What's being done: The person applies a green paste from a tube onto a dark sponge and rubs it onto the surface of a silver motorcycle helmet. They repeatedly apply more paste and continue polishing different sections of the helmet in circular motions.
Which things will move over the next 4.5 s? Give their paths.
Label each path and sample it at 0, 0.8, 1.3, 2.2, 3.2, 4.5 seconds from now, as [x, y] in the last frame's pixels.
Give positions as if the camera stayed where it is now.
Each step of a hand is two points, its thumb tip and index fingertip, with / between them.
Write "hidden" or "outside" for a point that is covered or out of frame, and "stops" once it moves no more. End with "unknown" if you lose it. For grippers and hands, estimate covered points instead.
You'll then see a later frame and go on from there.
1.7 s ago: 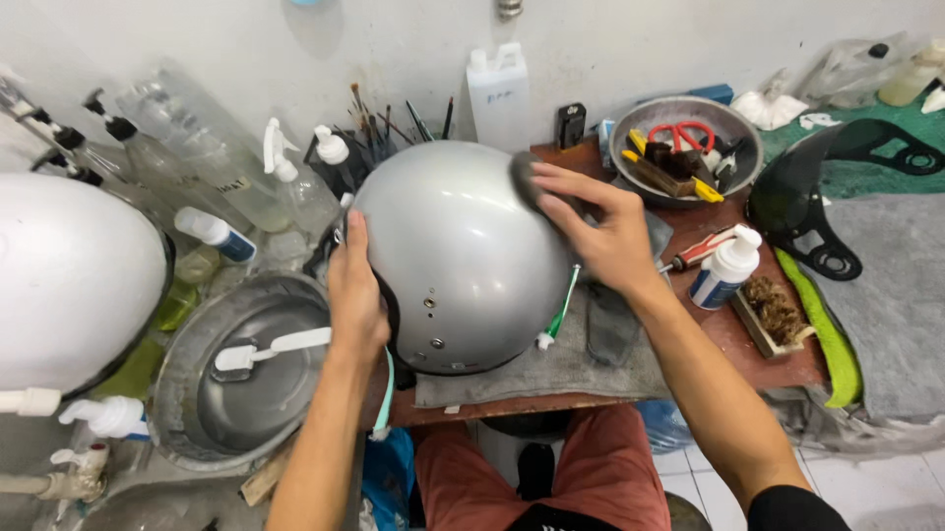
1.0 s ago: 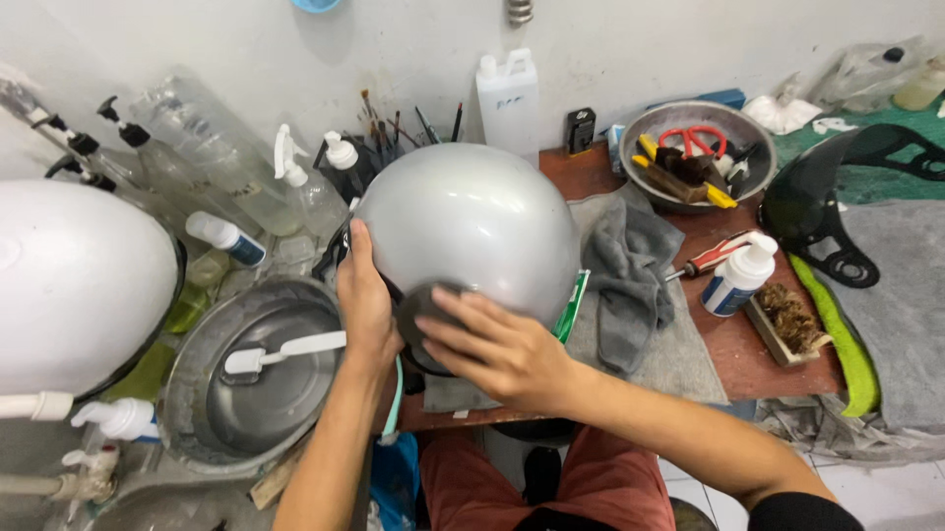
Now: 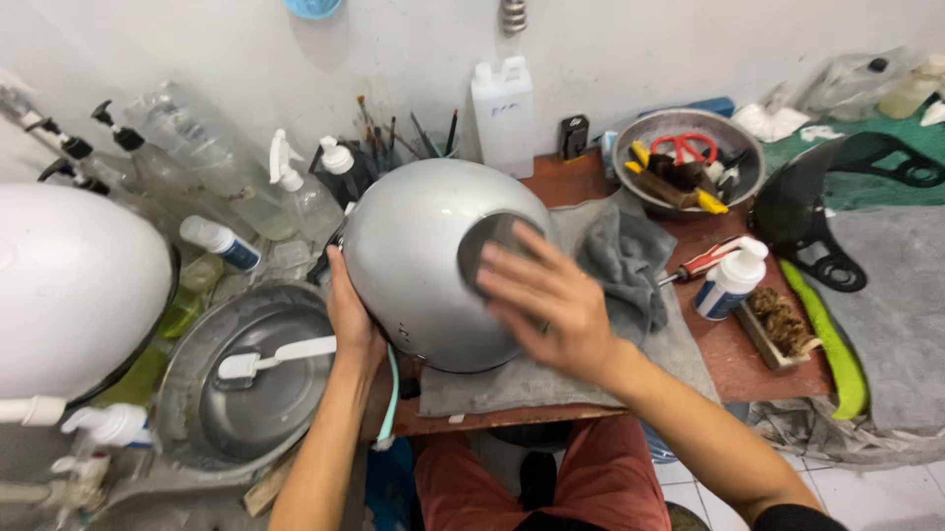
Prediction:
silver motorcycle helmet: [449, 265] [462, 273] [444, 275] [464, 283] stops
round dark sponge pad: [499, 257] [528, 260] [463, 219] [444, 225] [465, 254] [443, 230]
green paste tube: [555, 329] [555, 329] [555, 329] [555, 329] [539, 173] [580, 327]
left hand: [334, 259]/[367, 253] [341, 271]/[358, 257] [485, 267]/[477, 218] [395, 221]/[400, 199] [430, 249]/[428, 215] [395, 225]/[399, 194]
right hand: [492, 308]/[480, 286] [530, 291]/[523, 279] [492, 250]/[469, 233] [566, 337]/[568, 341] [552, 213]/[524, 204] [593, 340]/[580, 339]

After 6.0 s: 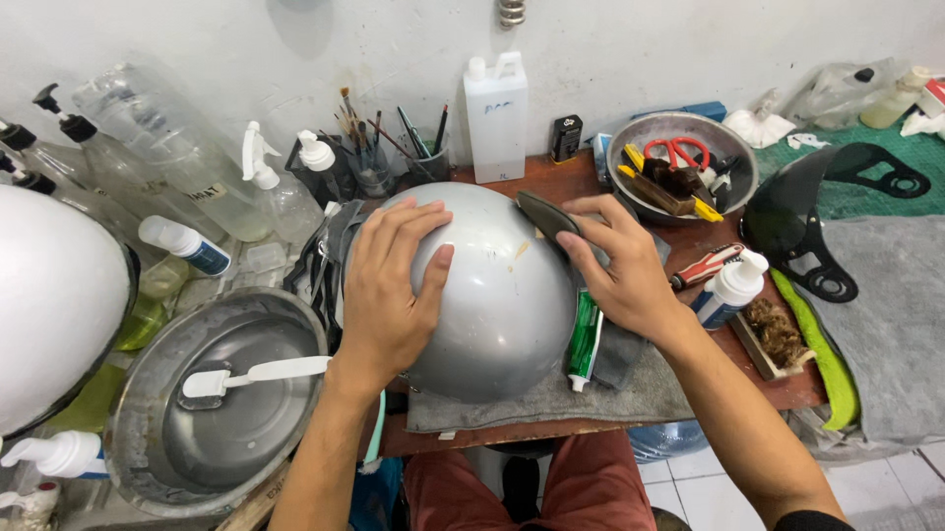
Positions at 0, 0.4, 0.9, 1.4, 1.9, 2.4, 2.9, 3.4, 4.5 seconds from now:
round dark sponge pad: [548, 218] [555, 233] [563, 240] [535, 256] [502, 282] [551, 269] [575, 258] [544, 295] [558, 233]
left hand: [452, 253]/[451, 224] [456, 254]/[455, 231] [456, 251]/[455, 232] [444, 253]/[445, 234] [443, 224]/[460, 209] [445, 225]/[463, 208] [450, 222]/[470, 206] [402, 196]/[425, 186] [411, 314]/[389, 288]
right hand: [567, 236]/[554, 223] [587, 249]/[561, 235] [582, 239]/[570, 240] [531, 286]/[524, 257] [499, 316]/[481, 291] [568, 296]/[554, 291] [587, 275]/[579, 264] [539, 345]/[527, 332] [564, 285]/[555, 254]

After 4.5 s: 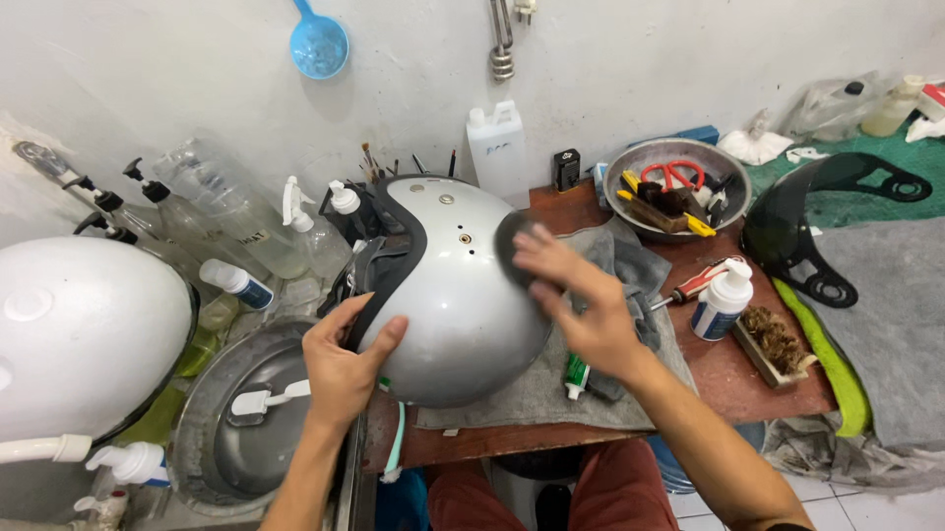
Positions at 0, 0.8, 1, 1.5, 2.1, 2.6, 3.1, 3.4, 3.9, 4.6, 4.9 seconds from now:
silver motorcycle helmet: [455, 292] [472, 313] [478, 321] [475, 318] [470, 309] stops
round dark sponge pad: [521, 248] [420, 282] [435, 228] [417, 211] [486, 239] [468, 275] [455, 283] [452, 286] stops
green paste tube: [577, 369] [577, 369] [577, 369] [577, 369] [577, 369] [577, 369] [577, 369] [570, 353] [533, 223] [504, 216] [537, 201]
left hand: [409, 324]/[392, 305] [430, 330]/[417, 306] [442, 355]/[427, 322] [441, 350]/[428, 317] [434, 335]/[419, 304] [414, 316]/[436, 323] [408, 293]/[420, 310] [405, 294]/[418, 312] [405, 302]/[416, 313] stops
right hand: [531, 291]/[519, 265] [434, 330]/[409, 325] [449, 256]/[432, 242] [415, 213]/[399, 207] [490, 264]/[477, 251] [486, 252]/[482, 234] [595, 371]/[569, 353] [578, 363]/[564, 367] [547, 257]/[514, 251] [517, 247]/[486, 242] [549, 236]/[517, 230]

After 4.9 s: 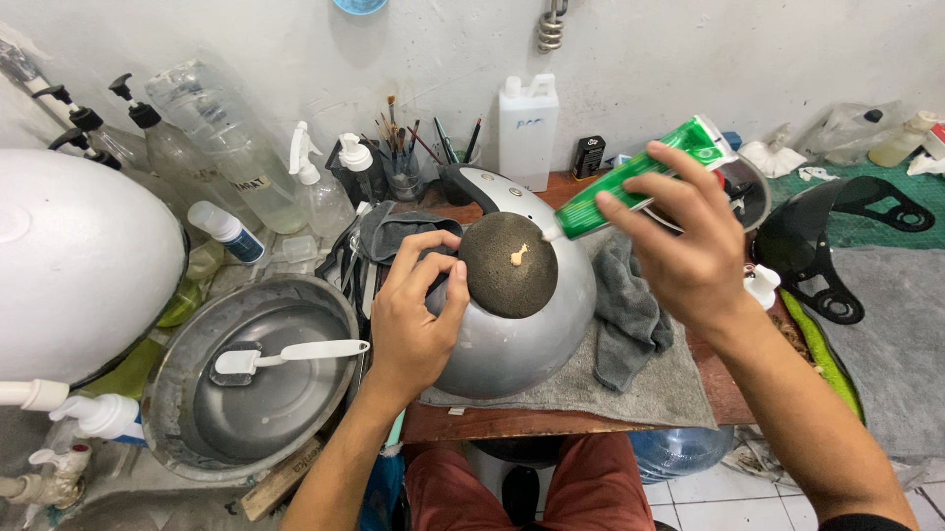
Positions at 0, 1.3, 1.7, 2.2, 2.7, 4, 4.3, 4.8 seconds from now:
round dark sponge pad: [508, 265] [506, 263] [515, 306] [513, 318] [558, 293] [571, 247] [552, 314] [590, 258]
green paste tube: [642, 178] [658, 329] stops
left hand: [459, 274]/[465, 285] [449, 273]/[456, 290] [459, 277]/[465, 245] [454, 312]/[482, 315] [438, 332]/[466, 307] [432, 321]/[457, 300] [429, 313]/[457, 296] [434, 310]/[459, 303]
right hand: [642, 219]/[601, 208] [552, 295]/[564, 265] [539, 366]/[538, 341] [540, 363]/[506, 330] [545, 355]/[546, 309] [590, 280]/[565, 250] [563, 354]/[542, 338] [609, 283]/[591, 241]

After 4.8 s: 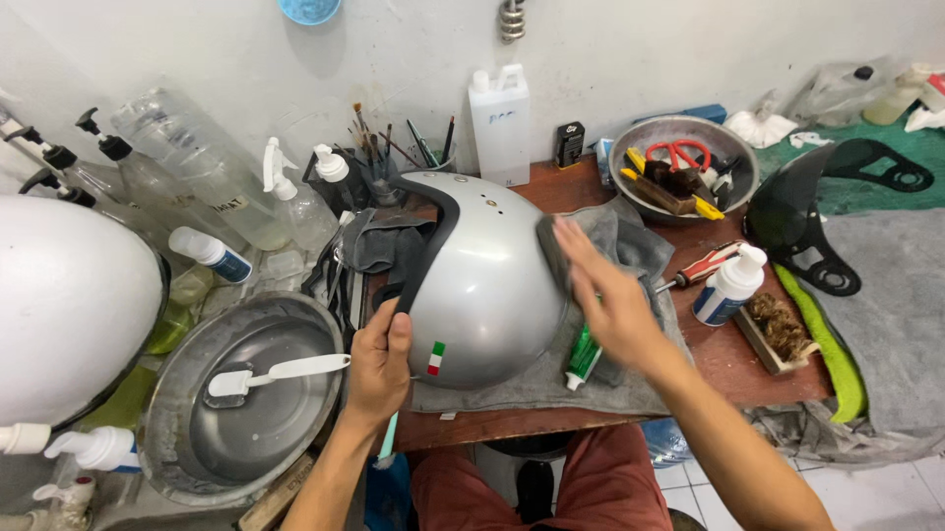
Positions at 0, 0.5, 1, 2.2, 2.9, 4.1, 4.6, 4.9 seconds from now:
silver motorcycle helmet: [484, 280] [487, 277] [509, 278] [493, 278] [494, 268] [491, 269] [493, 279] [474, 258]
round dark sponge pad: [555, 254] [547, 254] [483, 276] [556, 251] [500, 274] [484, 349] [454, 321] [550, 246]
left hand: [401, 320]/[429, 310] [407, 322]/[431, 305] [444, 330]/[464, 314] [423, 322]/[447, 306] [406, 301]/[431, 286] [409, 291]/[432, 269] [421, 289]/[439, 269] [375, 275]/[397, 269]
right hand: [577, 278]/[555, 237] [569, 285]/[538, 250] [522, 315]/[477, 288] [573, 267]/[558, 244] [507, 304]/[493, 291] [493, 383]/[478, 377] [467, 365]/[449, 346] [546, 295]/[546, 246]

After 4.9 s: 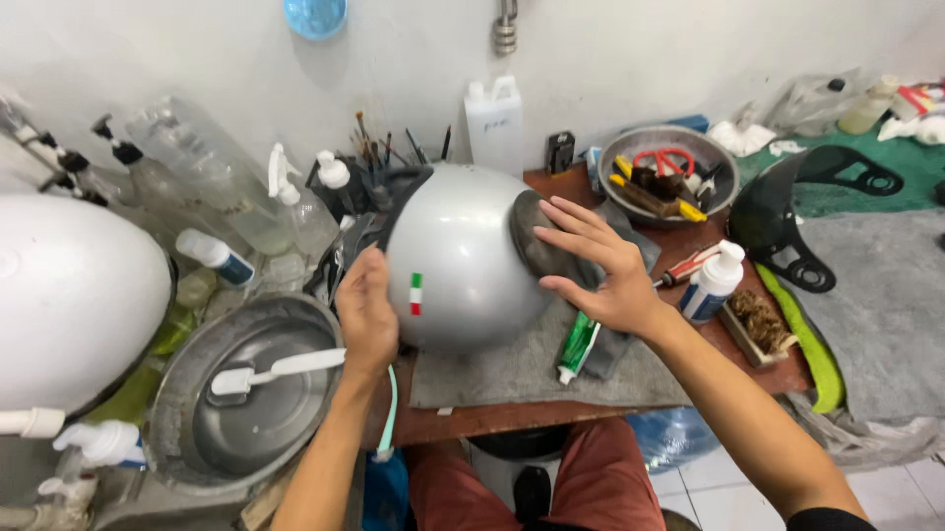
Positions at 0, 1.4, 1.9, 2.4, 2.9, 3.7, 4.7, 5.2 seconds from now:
silver motorcycle helmet: [470, 257] [465, 268] [485, 281] [491, 271] stops
round dark sponge pad: [540, 237] [524, 218] [613, 194] [572, 237] [517, 256] [529, 278] [519, 274] [505, 262]
green paste tube: [579, 341] [579, 341] [579, 341] [579, 341] [579, 341] [641, 212] [639, 200] [640, 321]
left hand: [377, 271]/[397, 266] [344, 242]/[378, 253] [370, 250]/[397, 267] [439, 258]/[434, 227] [482, 269]/[460, 216] [499, 288]/[490, 246] [483, 285]/[479, 246] [466, 272]/[460, 233]
right hand: [537, 284]/[536, 238] [566, 226]/[536, 229] [664, 184]/[644, 186] [623, 230]/[600, 227] [612, 363]/[599, 348] [637, 252]/[610, 247] [655, 220]/[623, 220] [653, 348]/[621, 337]

